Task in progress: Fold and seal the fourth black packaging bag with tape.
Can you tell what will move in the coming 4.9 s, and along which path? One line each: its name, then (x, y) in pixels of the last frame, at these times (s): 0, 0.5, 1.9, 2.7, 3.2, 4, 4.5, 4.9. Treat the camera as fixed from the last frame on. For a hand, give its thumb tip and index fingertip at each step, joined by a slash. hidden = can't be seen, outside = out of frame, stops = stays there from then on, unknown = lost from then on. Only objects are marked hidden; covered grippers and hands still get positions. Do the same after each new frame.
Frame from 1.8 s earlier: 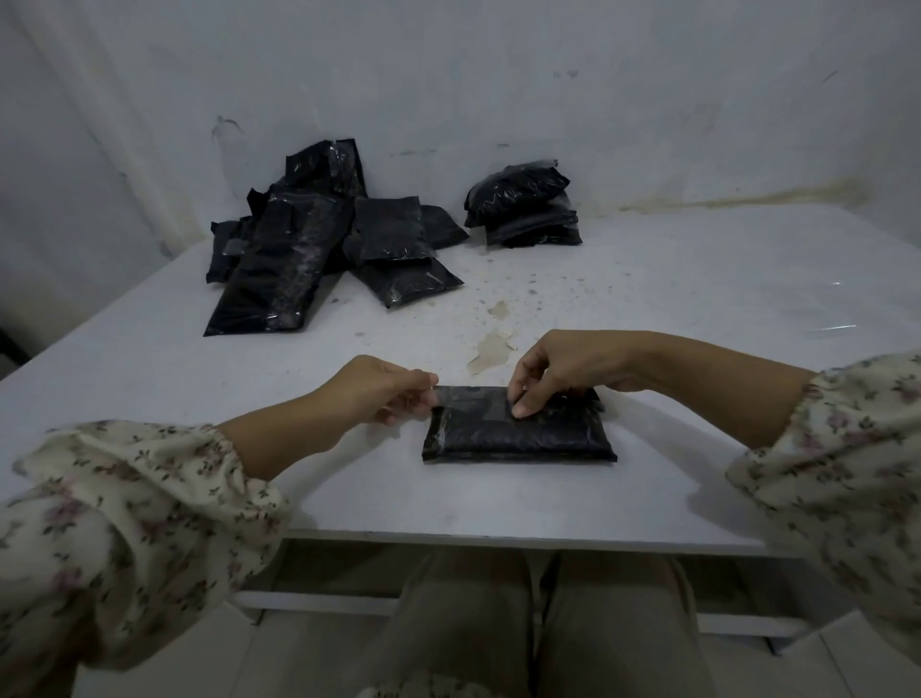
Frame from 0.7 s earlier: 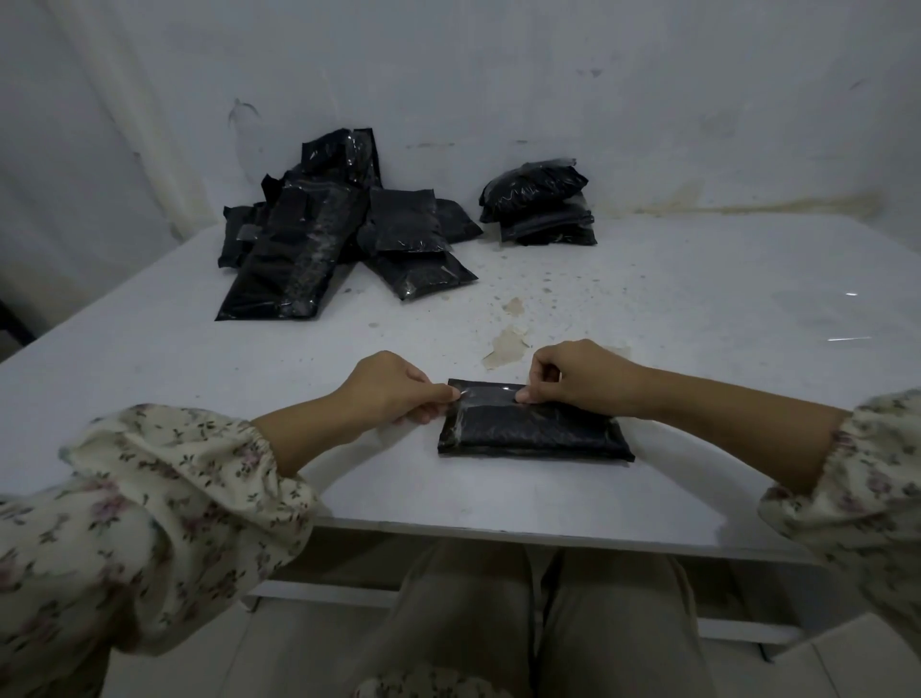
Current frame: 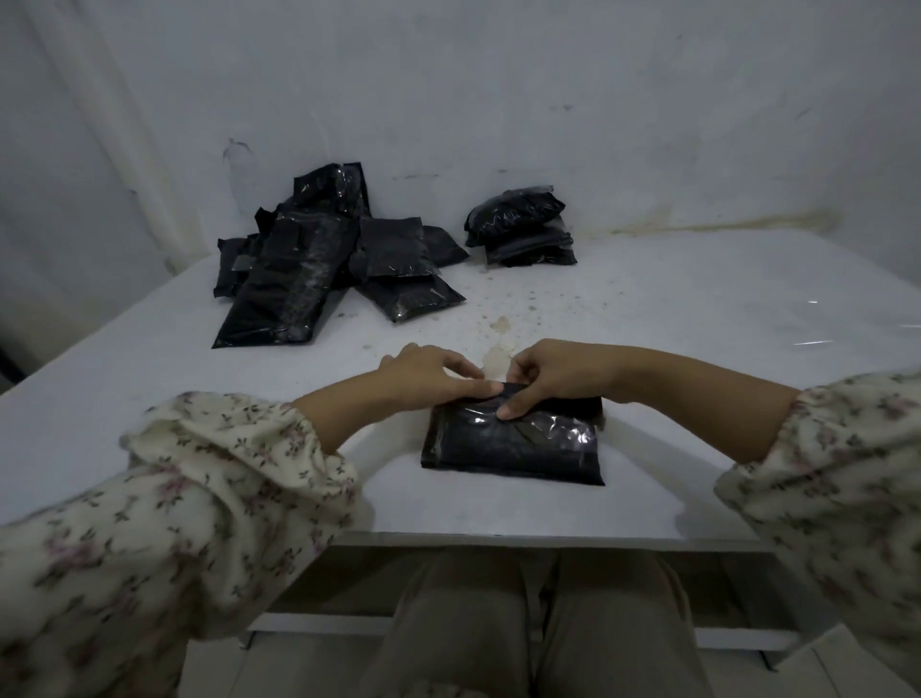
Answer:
narrow black packaging bag: (514, 435) (461, 387) (469, 391) (468, 379) (492, 369) (498, 390) (486, 380) (476, 383)
left hand: (509, 386)/(488, 382) (490, 362)/(471, 357) (524, 328)/(520, 335) (532, 320)/(523, 304) (463, 308)/(452, 287) (490, 311)/(478, 299) (486, 283)/(466, 274) (477, 278)/(445, 268)
right hand: (495, 420)/(510, 402) (516, 368)/(509, 349) (528, 368)/(538, 329) (514, 371)/(514, 351) (542, 372)/(534, 358) (489, 313)/(477, 287) (491, 278)/(486, 296) (481, 310)/(468, 263)

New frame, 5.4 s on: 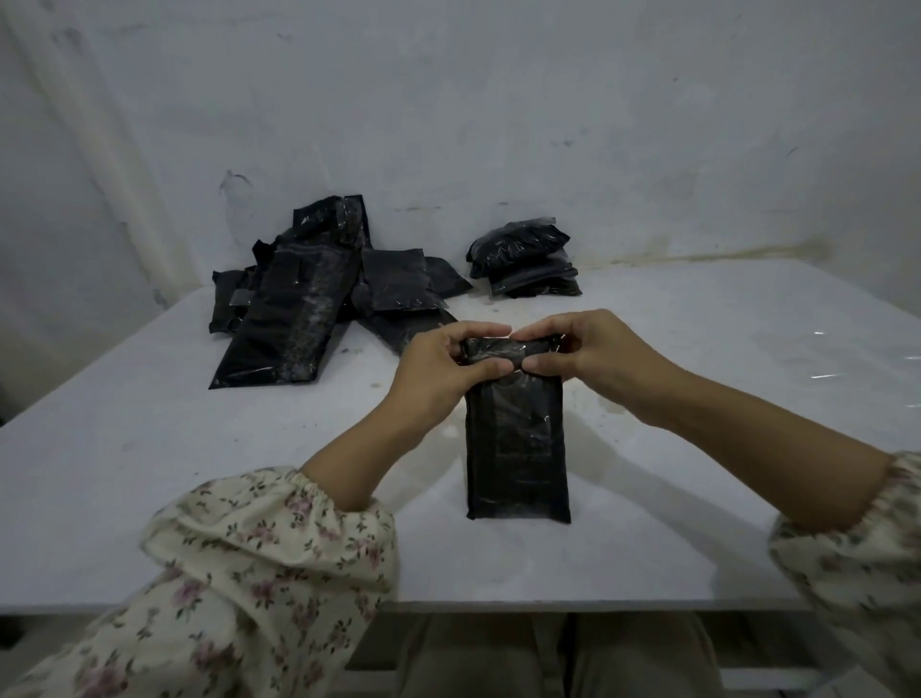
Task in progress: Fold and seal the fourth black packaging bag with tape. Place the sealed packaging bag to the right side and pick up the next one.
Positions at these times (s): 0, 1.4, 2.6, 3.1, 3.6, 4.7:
narrow black packaging bag: (517, 429) (521, 387) (511, 214) stops
wide black packaging bag: (397, 281) (397, 281) (392, 256) (399, 279) (434, 320) (486, 460)
left hand: (512, 365)/(511, 327) (447, 355)/(472, 368) (418, 265)/(420, 262) (412, 287)/(389, 273) (415, 307)/(411, 304) (453, 419)/(462, 417)
right hand: (520, 363)/(512, 341) (545, 395)/(532, 368) (497, 222)/(501, 231) (496, 214)/(492, 229) (442, 306)/(443, 315) (546, 435)/(499, 411)

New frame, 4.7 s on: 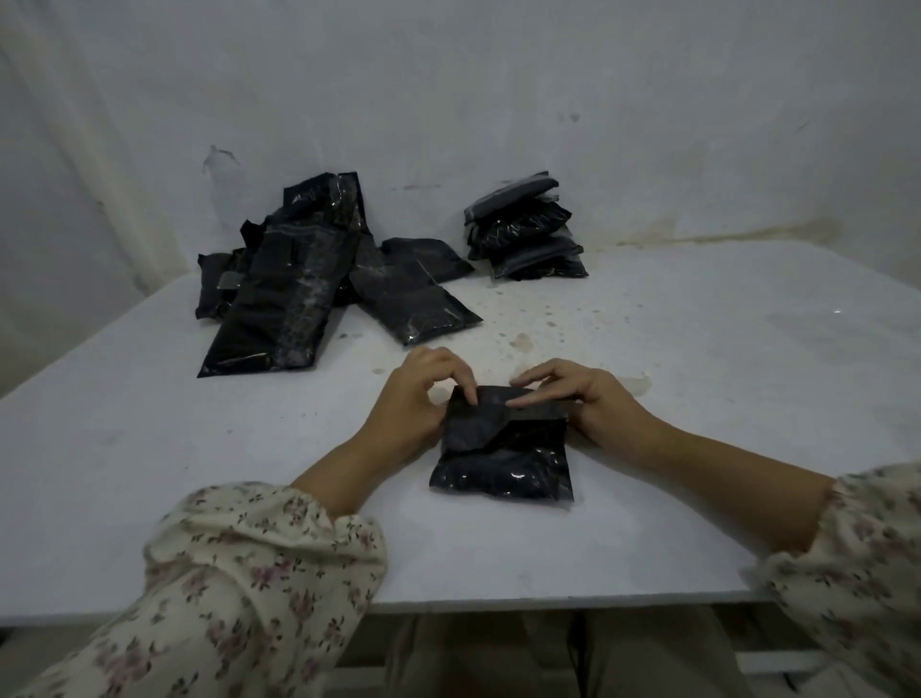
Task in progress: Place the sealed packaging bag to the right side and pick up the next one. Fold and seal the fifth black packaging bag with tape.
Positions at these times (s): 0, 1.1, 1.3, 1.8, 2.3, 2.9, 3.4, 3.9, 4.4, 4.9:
wide black packaging bag: (504, 446) (515, 447) (511, 443) (498, 431) (505, 439) (513, 451) (515, 450) (517, 451) (579, 466) (802, 495)
left hand: (464, 404)/(477, 402) (448, 343)/(477, 363) (471, 374)/(473, 361) (470, 378)/(465, 348) (471, 390)/(472, 378) (447, 424)/(475, 413) (456, 427)/(490, 405) (452, 435)/(473, 430) (557, 477)/(565, 434) (756, 493)/(779, 455)
right hand: (564, 420)/(514, 395) (541, 348)/(529, 369) (529, 384)/(525, 356) (527, 389)/(524, 370) (526, 407)/(519, 377) (539, 398)/(522, 401) (536, 386)/(533, 398) (565, 428)/(531, 413) (618, 449)/(578, 433) (841, 468)/(790, 451)

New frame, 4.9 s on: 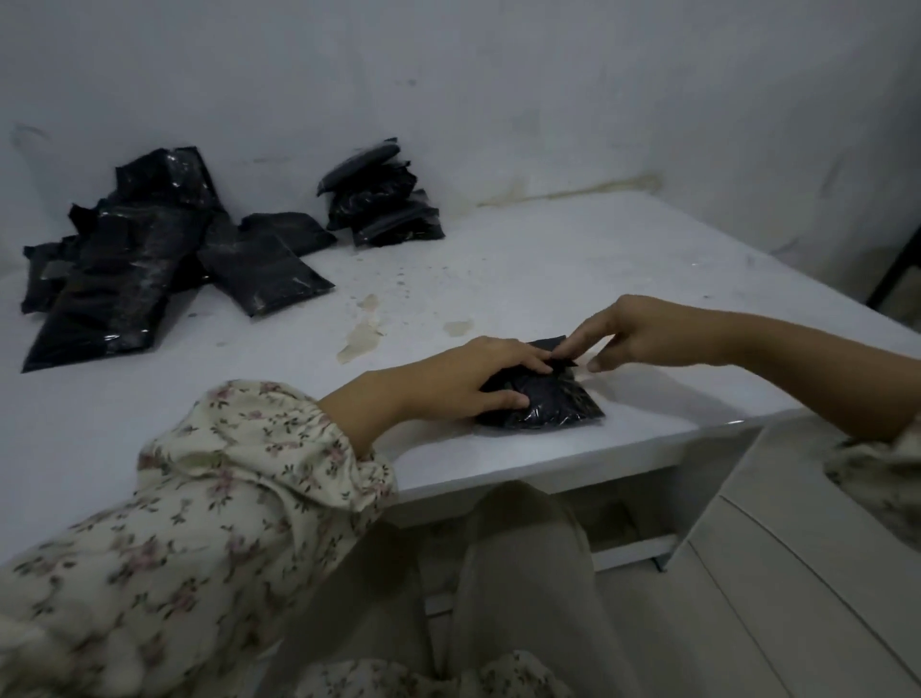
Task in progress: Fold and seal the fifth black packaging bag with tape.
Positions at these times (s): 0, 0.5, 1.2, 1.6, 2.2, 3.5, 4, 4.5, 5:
wide black packaging bag: (535, 389) (593, 396) (590, 384) (602, 393) (608, 419) stops
clear tape strip: hidden hidden hidden hidden hidden hidden (743, 416) (728, 400) (689, 312)
left hand: (525, 397)/(549, 366) (627, 388)/(628, 381) (623, 372)/(621, 366) (634, 377)/(634, 375) (640, 404)/(639, 400) (643, 407)/(639, 401) (651, 409)/(649, 406) stops
right hand: (590, 368)/(551, 360) (665, 378)/(637, 351) (653, 328)/(627, 316) (665, 403)/(670, 385) (697, 435)/(700, 419) (718, 420)/(724, 416) (701, 395)/(701, 403) (709, 373)/(707, 398) (690, 251)/(689, 273)

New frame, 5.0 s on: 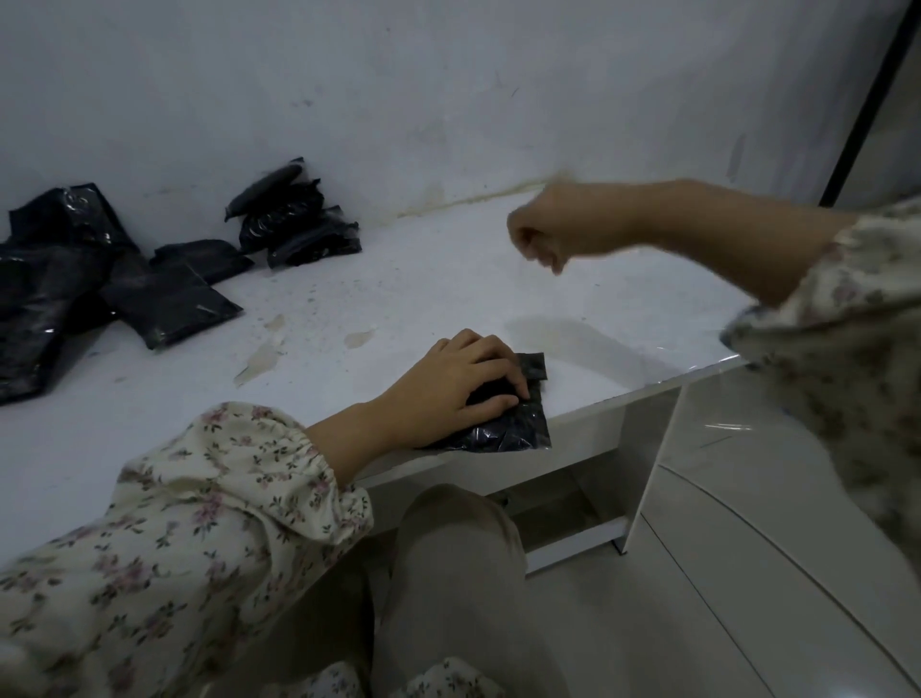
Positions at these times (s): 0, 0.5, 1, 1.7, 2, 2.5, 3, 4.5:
wide black packaging bag: (494, 407) (488, 381) (488, 365) (485, 347) (484, 343) (477, 343) (482, 345) (501, 343)
clear tape strip: (554, 302) (530, 282) (517, 258) (512, 257) (509, 249) (505, 253) (505, 247) (506, 266)
left hand: (516, 394)/(524, 392) (507, 367)/(517, 357) (506, 349)/(516, 344) (503, 327)/(512, 327) (503, 322)/(512, 321) (514, 260)/(496, 264) (504, 276)/(500, 280) (493, 259)/(494, 264)
right hand: (548, 244)/(546, 265) (525, 229)/(513, 249) (528, 200)/(517, 219) (509, 186)/(490, 194) (493, 171)/(475, 180) (473, 181)/(462, 195) (465, 190)/(469, 174) (543, 276)/(539, 278)

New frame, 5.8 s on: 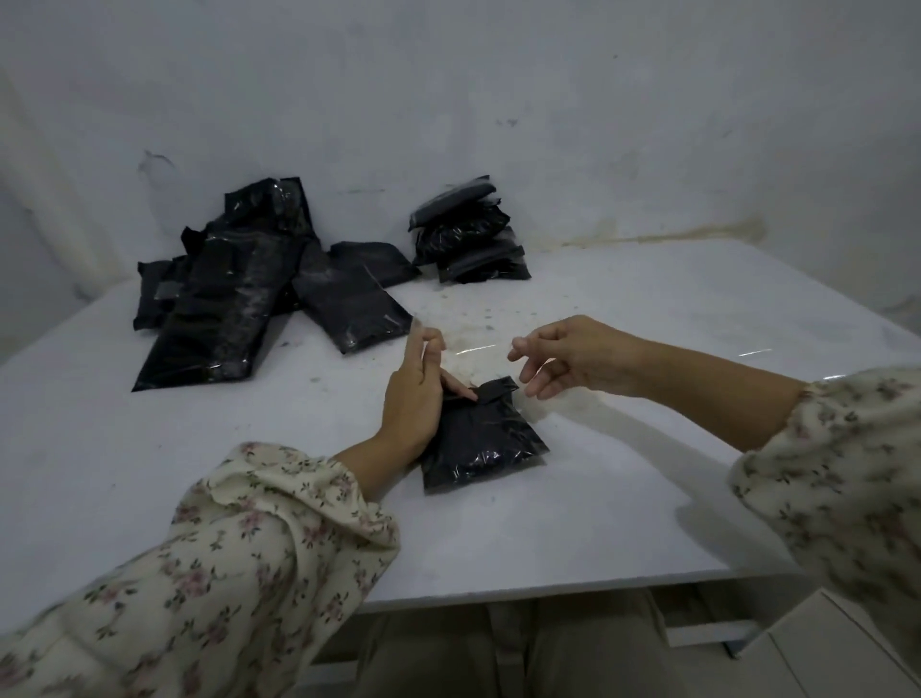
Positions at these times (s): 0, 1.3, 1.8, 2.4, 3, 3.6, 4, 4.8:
wide black packaging bag: (479, 436) (479, 436) (478, 438) (465, 446) (456, 450) stops
clear tape strip: (472, 351) (457, 360) (466, 369) (461, 399) (461, 402) (470, 400) (465, 409) (465, 416)
left hand: (434, 336)/(445, 337) (444, 338)/(467, 338) (447, 355)/(472, 354) (440, 394)/(463, 390) (438, 405)/(455, 402) (431, 401)/(444, 402) (433, 394)/(440, 402) (430, 400)/(436, 410)
right hand: (511, 346)/(512, 363) (484, 343)/(476, 368) (494, 361)/(493, 360) (502, 394)/(501, 393) (506, 387)/(509, 387) (508, 394)/(513, 395) (511, 418)/(509, 422) (510, 431)/(516, 435)

